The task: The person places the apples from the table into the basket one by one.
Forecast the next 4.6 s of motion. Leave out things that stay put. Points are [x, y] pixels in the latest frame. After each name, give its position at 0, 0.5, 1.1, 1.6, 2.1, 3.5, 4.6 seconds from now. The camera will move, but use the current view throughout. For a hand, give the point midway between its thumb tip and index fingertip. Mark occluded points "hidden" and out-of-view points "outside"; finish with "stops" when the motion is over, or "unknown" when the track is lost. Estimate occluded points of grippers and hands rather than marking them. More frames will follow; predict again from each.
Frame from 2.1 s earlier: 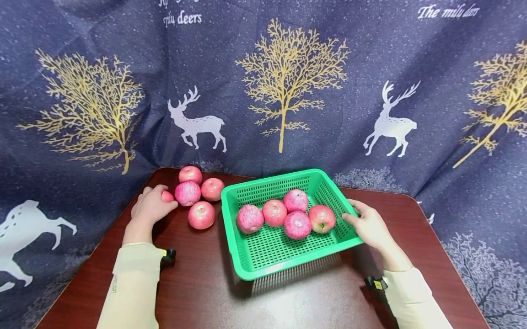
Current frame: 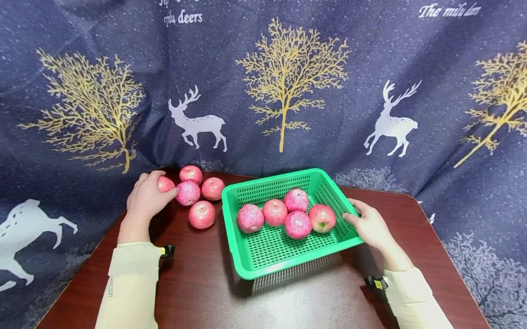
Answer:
red apple: [162, 187] [174, 180] [190, 177] [204, 179] [214, 183] [251, 208] [269, 218]
left hand: [168, 181] [180, 173] [196, 169] [210, 171] [222, 175] [262, 205] [279, 222]

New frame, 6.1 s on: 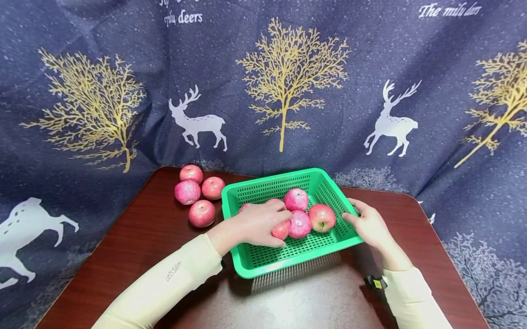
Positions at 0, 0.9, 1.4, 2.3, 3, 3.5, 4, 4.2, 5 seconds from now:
red apple: [278, 227] [277, 233] [276, 236] stops
left hand: [287, 234] [282, 241] [281, 244] [280, 246] [278, 247] [275, 245] [283, 240] [286, 235] [276, 211]

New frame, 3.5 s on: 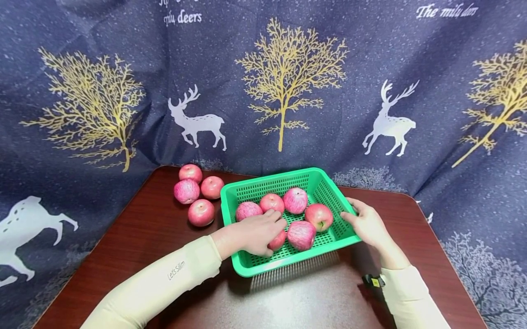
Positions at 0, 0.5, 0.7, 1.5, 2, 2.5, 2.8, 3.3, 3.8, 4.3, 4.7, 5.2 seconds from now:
left hand: [274, 244] [282, 239] [284, 234] [275, 211] [260, 197] [238, 180] [224, 173] [208, 168] [198, 165] [195, 165] [196, 169] [196, 172]

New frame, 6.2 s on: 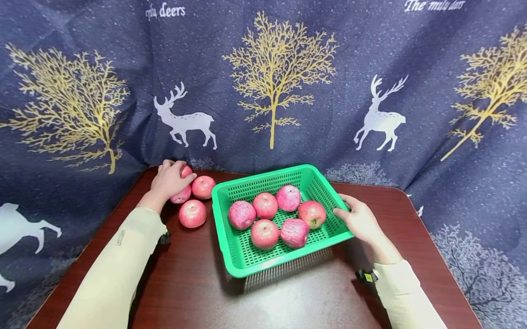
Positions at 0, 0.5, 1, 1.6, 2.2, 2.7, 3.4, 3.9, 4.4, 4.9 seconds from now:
red apple: [183, 174] [183, 174] [183, 174] [178, 174] [168, 176] [156, 179] [152, 182] [153, 183] [150, 182] [144, 174]
left hand: [188, 169] [188, 169] [186, 169] [178, 169] [167, 170] [154, 172] [155, 177] [156, 178] [151, 179] [146, 167]

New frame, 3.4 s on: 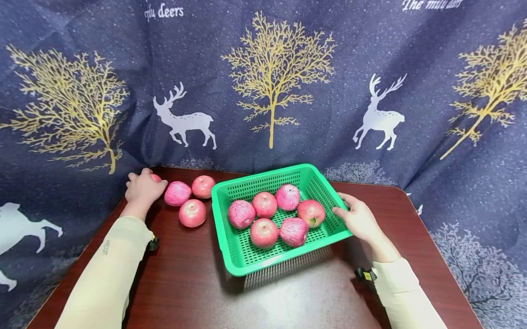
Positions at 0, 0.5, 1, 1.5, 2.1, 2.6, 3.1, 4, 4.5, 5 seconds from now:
red apple: [152, 182] [153, 183] [150, 182] [144, 174] [151, 160] [169, 152] [191, 158] [215, 177] [229, 192] [240, 205]
left hand: [155, 177] [156, 178] [151, 179] [147, 167] [153, 149] [172, 141] [196, 147] [221, 168] [237, 185] [249, 201]

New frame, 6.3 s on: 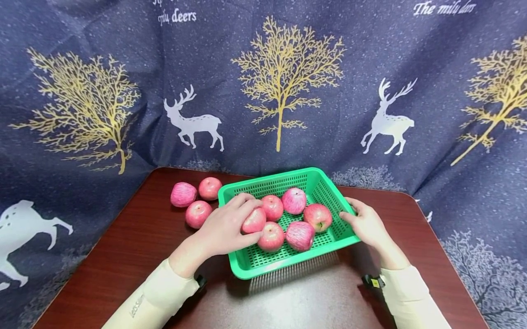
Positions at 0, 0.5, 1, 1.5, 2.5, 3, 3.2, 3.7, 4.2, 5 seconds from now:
red apple: [252, 220] [252, 225] [252, 229] [253, 233] stops
left hand: [261, 221] [261, 225] [258, 230] [259, 236] [259, 238] [258, 235] [257, 235] [255, 238] [254, 236] [255, 225]

